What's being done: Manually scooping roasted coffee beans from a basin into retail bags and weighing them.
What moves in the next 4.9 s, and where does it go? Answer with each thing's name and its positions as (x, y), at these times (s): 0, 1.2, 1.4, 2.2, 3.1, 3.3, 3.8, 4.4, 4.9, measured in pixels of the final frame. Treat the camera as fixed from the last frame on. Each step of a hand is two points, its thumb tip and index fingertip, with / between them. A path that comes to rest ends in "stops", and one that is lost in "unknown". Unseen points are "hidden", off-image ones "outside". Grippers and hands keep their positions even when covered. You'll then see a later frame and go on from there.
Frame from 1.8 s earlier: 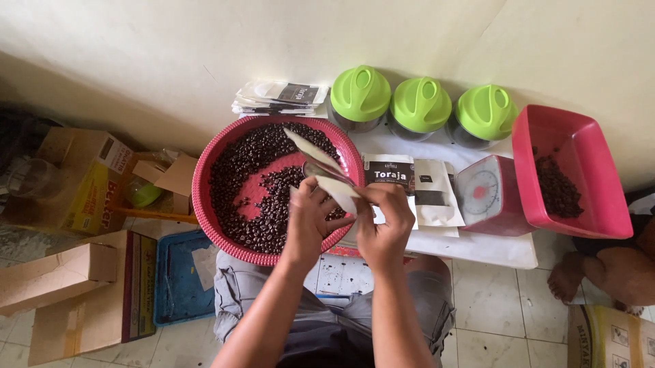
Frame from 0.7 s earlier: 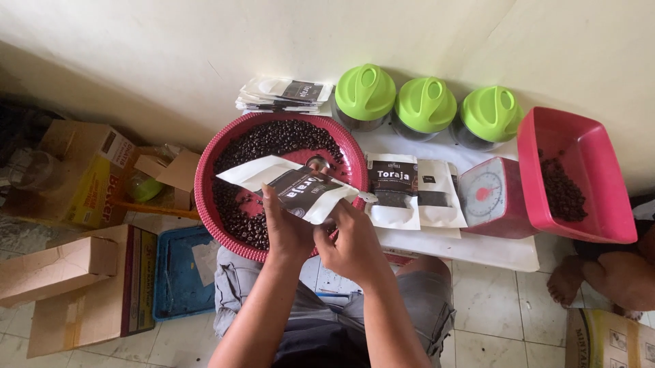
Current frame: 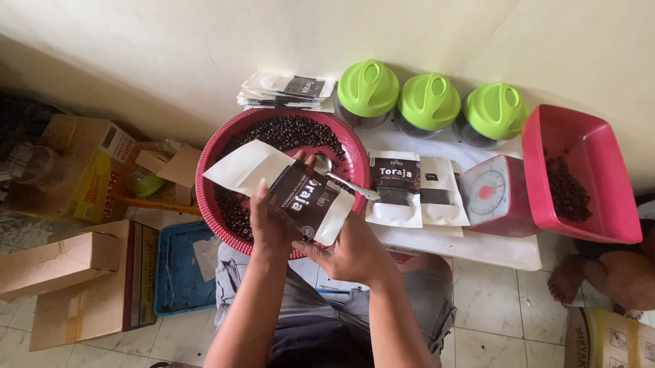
white and black Toraja coffee pouch: (283, 188) (288, 186) (290, 186) (309, 187) (350, 184) (366, 187) (388, 187) (370, 192) (360, 191)
red rectangular weighing tray: (580, 174) (580, 174) (580, 174) (580, 174) (580, 174) (580, 174) (580, 174) (587, 177) (526, 150)
left hand: (265, 188)/(296, 159) (280, 183)/(297, 172) (288, 181)/(300, 173) (287, 169)/(317, 160) (357, 216)/(363, 166) (375, 211)/(367, 154) (399, 222)/(376, 146) (390, 226)/(371, 168) (378, 221)/(373, 183)
right hand: (285, 241)/(296, 211) (297, 239)/(300, 205) (306, 237)/(308, 212) (339, 216)/(329, 180) (361, 212)/(375, 186) (380, 196)/(381, 187) (591, 234)/(613, 251) (569, 230)/(630, 246) (523, 217)/(587, 197)

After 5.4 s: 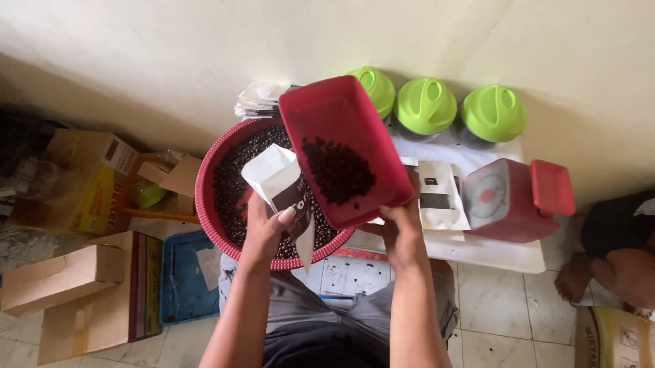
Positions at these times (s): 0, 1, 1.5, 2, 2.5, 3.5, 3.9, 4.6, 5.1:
white and black Toraja coffee pouch: (281, 190) (279, 188) (288, 199) (281, 200) (286, 198) (299, 196) stops
red rectangular weighing tray: (344, 151) (371, 160) (386, 159) (364, 126) (341, 118) (331, 120) (321, 119) (310, 119) (301, 125)
left hand: (297, 207)/(295, 173) (301, 215)/(289, 166) (313, 234)/(281, 163) (308, 238)/(273, 167) (315, 231)/(278, 163) (325, 229)/(286, 162) (324, 228)/(283, 159) stops
right hand: (381, 205)/(401, 170) (414, 181)/(410, 166) (424, 181)/(431, 163) (405, 156)/(421, 127) (356, 161)/(380, 119) (345, 181)/(378, 130) (334, 186)/(369, 134) (326, 192)/(362, 140) (318, 200)/(360, 149)

